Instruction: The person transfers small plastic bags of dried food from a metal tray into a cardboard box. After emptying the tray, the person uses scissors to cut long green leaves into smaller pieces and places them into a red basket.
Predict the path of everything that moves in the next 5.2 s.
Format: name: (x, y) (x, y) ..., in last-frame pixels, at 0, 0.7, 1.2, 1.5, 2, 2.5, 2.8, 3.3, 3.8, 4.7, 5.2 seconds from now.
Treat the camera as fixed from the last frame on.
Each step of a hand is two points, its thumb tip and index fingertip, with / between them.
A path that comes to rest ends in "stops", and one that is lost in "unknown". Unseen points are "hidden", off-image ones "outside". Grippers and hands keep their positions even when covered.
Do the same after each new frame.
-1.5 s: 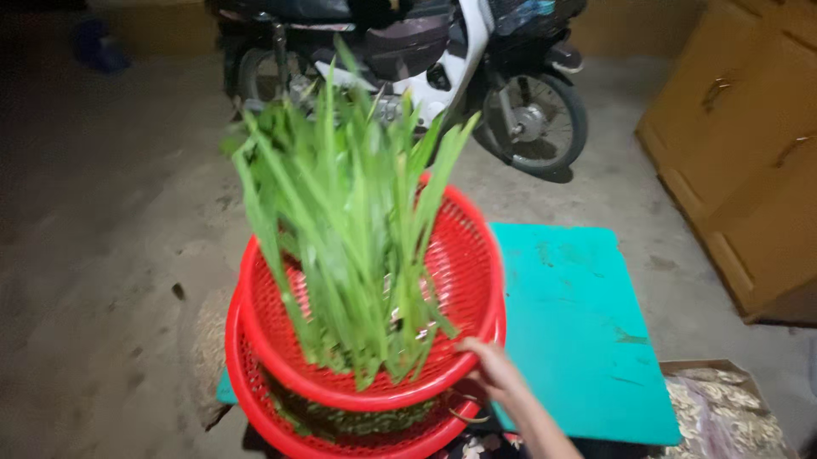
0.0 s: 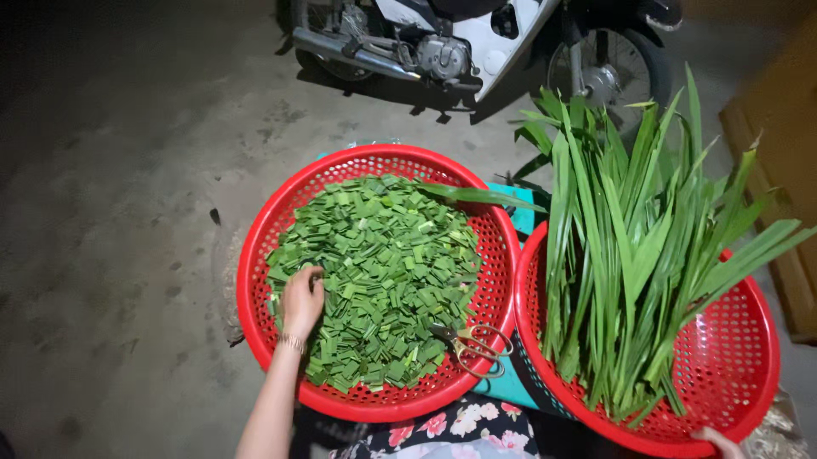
red basket of long leaves: (647, 338) (651, 361) (651, 373) stops
black-handled scissors: (313, 272) (332, 262) (348, 277) (487, 347) outside outside hidden hidden hidden hidden hidden
gold-handled scissors: (467, 346) (467, 346) (467, 346) (467, 346) (467, 346) (467, 346) (467, 346) (467, 346) (467, 346) (485, 373) (561, 425)
left hand: (322, 279)/(319, 269) (343, 265)/(322, 247) (360, 268)/(345, 230) (494, 352)/(483, 300) outside outside outside outside outside (435, 411)/(438, 395) (486, 371)/(491, 360)
right hand: (674, 413)/(664, 410) (767, 432)/(798, 432) (634, 405)/(632, 388) (515, 407)/(489, 393) outside outside outside unknown

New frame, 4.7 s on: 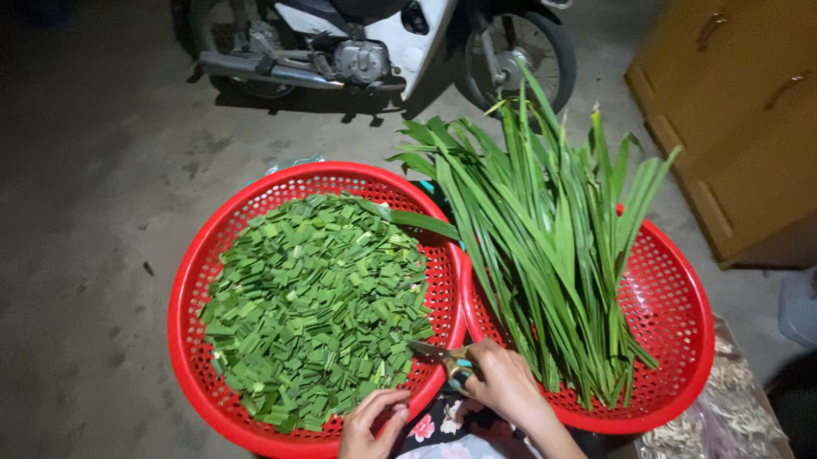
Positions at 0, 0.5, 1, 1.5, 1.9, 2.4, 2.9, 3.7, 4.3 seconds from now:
gold-handled scissors: (447, 361) (528, 389) (608, 413) (619, 410) (530, 381) (411, 369) (418, 377) stops
long green leaf: hidden hidden (483, 260) (490, 264) (318, 337) (217, 443) (210, 449) (215, 454) (226, 452)
left hand: (403, 411)/(403, 395) (439, 358)/(442, 346) (507, 310)/(513, 309) (496, 299)/(514, 296) (379, 332)/(394, 303) (301, 389)/(306, 373) (291, 384)/(295, 367) (303, 381)/(305, 362) (321, 378)/(323, 360)
right hand: (470, 380)/(465, 355) (528, 416)/(523, 382) (661, 453)/(574, 420) (680, 450)/(583, 418) (532, 383)/(506, 386) (414, 394)/(406, 380) (420, 413)/(415, 385) (419, 415)/(417, 392) (416, 403)/(416, 398)

